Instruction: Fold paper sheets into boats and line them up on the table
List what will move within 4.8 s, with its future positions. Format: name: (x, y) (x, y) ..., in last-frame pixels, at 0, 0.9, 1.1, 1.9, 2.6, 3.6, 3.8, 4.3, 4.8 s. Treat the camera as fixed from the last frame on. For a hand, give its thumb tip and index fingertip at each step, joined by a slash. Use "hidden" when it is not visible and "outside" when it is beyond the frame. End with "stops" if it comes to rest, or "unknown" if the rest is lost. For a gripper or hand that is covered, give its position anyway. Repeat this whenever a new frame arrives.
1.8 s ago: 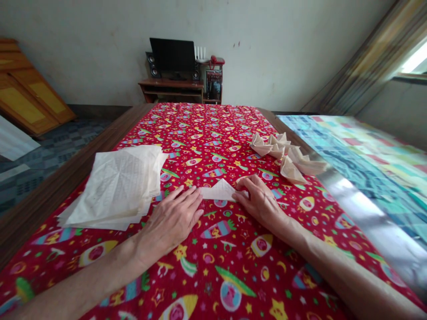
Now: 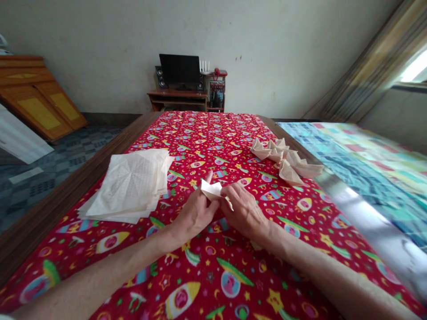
folded white paper sheet: (213, 191) (220, 201) stops
left hand: (219, 197)/(220, 174) (210, 194)/(220, 187) (211, 199)/(222, 193) (213, 203)/(215, 201) (213, 206)/(215, 208) (208, 200)/(205, 204) stops
right hand: (224, 198)/(222, 200) (230, 196)/(228, 197) (230, 197)/(228, 198) (230, 198)/(228, 200) (230, 208)/(225, 206) (231, 201)/(233, 205) (230, 200)/(233, 203) (229, 199)/(234, 203) (228, 197)/(234, 199)

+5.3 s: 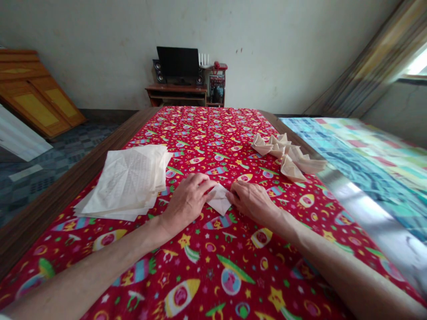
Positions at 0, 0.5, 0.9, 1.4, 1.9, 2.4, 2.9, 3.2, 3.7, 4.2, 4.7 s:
folded white paper sheet: (220, 199) (222, 199) (219, 199) (219, 199) (221, 198) (223, 190) (229, 192) (224, 195) (224, 209) stops
left hand: (210, 194)/(216, 188) (210, 207)/(222, 201) (203, 210)/(209, 208) (198, 202)/(203, 206) (214, 190)/(209, 197) (231, 203)/(225, 190) (221, 202)/(225, 192) (216, 202)/(219, 199) (218, 214)/(218, 214) (218, 223)/(224, 225) (215, 217)/(216, 218)
right hand: (229, 193)/(234, 195) (229, 194)/(232, 195) (233, 210)/(221, 205) (239, 207)/(232, 207) (228, 205)/(226, 195) (231, 194)/(230, 197) (223, 200)/(226, 212) (239, 199)/(241, 203) (235, 212)/(231, 213) (240, 219)/(229, 212) (238, 220)/(234, 220)

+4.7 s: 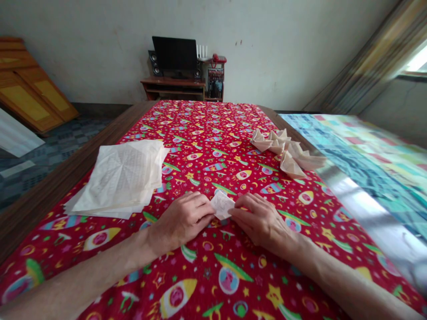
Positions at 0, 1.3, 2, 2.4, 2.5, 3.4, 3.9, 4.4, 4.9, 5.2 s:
folded white paper sheet: (222, 205) (218, 202) (219, 202) (219, 201) (218, 201) (220, 200) (219, 198) (216, 200) (217, 199) (218, 196)
left hand: (213, 215)/(214, 216) (221, 205)/(209, 200) (211, 204)/(203, 199) (211, 205)/(203, 200) (210, 205)/(203, 200) (213, 210)/(213, 197) (216, 202)/(221, 193) (220, 205)/(222, 194) (223, 203)/(222, 197) (221, 202)/(209, 203)
right hand: (237, 217)/(232, 218) (225, 202)/(236, 204) (226, 206)/(240, 206) (222, 204)/(238, 203) (226, 204)/(239, 203) (231, 201)/(234, 204) (230, 199)/(229, 193) (221, 211)/(216, 196) (223, 209)/(215, 198) (228, 201)/(221, 193)

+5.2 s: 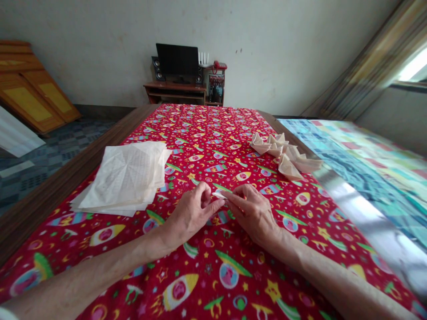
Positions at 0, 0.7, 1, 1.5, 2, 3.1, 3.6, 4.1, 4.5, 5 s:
folded white paper sheet: (219, 196) (216, 196) (216, 194) (220, 194) (221, 197) (222, 203) (223, 205) stops
left hand: (222, 200)/(210, 202) (221, 200)/(220, 203) (219, 199)/(220, 202) (217, 199)/(218, 191) (219, 198)/(218, 193) (215, 201)/(221, 199) (216, 209)/(219, 206) (215, 210)/(213, 214) (215, 205)/(213, 209) (214, 207)/(213, 212)
right hand: (228, 201)/(222, 193) (225, 209)/(214, 199) (226, 205)/(218, 198) (227, 200)/(227, 201) (230, 198)/(223, 195) (229, 202)/(225, 201) (235, 209)/(230, 206) (234, 210)/(229, 212) stops

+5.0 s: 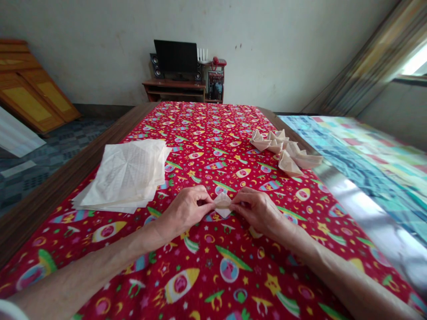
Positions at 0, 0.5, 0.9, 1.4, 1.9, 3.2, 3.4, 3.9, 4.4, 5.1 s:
folded white paper sheet: (223, 204) (223, 205) (224, 205) (223, 206) (223, 206) (222, 190) (219, 190) (221, 199) stops
left hand: (215, 203)/(213, 209) (219, 203)/(211, 206) (218, 204)/(211, 205) (215, 206)/(214, 208) (218, 202)/(210, 207) (222, 196)/(216, 195) (211, 189)/(214, 190) (219, 202)/(215, 202) (215, 201)/(212, 205) (217, 196)/(210, 200)
right hand: (231, 206)/(232, 208) (227, 203)/(234, 206) (229, 202)/(231, 205) (228, 207)/(229, 209) (228, 204)/(233, 207) (225, 199)/(234, 206) (222, 201)/(228, 208) (228, 200)/(226, 202) (226, 201)/(225, 205) (221, 199)/(230, 201)

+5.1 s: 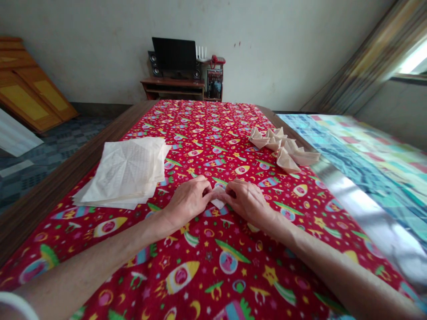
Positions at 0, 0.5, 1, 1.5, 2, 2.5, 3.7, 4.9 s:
folded white paper sheet: (218, 197) (219, 196) (218, 196) (215, 198) (221, 202) (221, 201) (220, 187) (224, 189)
left hand: (217, 192)/(209, 196) (211, 194)/(200, 197) (210, 190)/(205, 193) (215, 191)/(211, 190) (221, 194)/(222, 191) (220, 191)/(221, 190) (201, 183)/(202, 182) (200, 209)/(222, 194)
right hand: (221, 196)/(229, 198) (226, 195)/(229, 195) (226, 195)/(229, 196) (225, 199)/(227, 201) (222, 192)/(224, 198) (224, 191)/(225, 196) (240, 180)/(241, 187) (235, 193)/(226, 184)

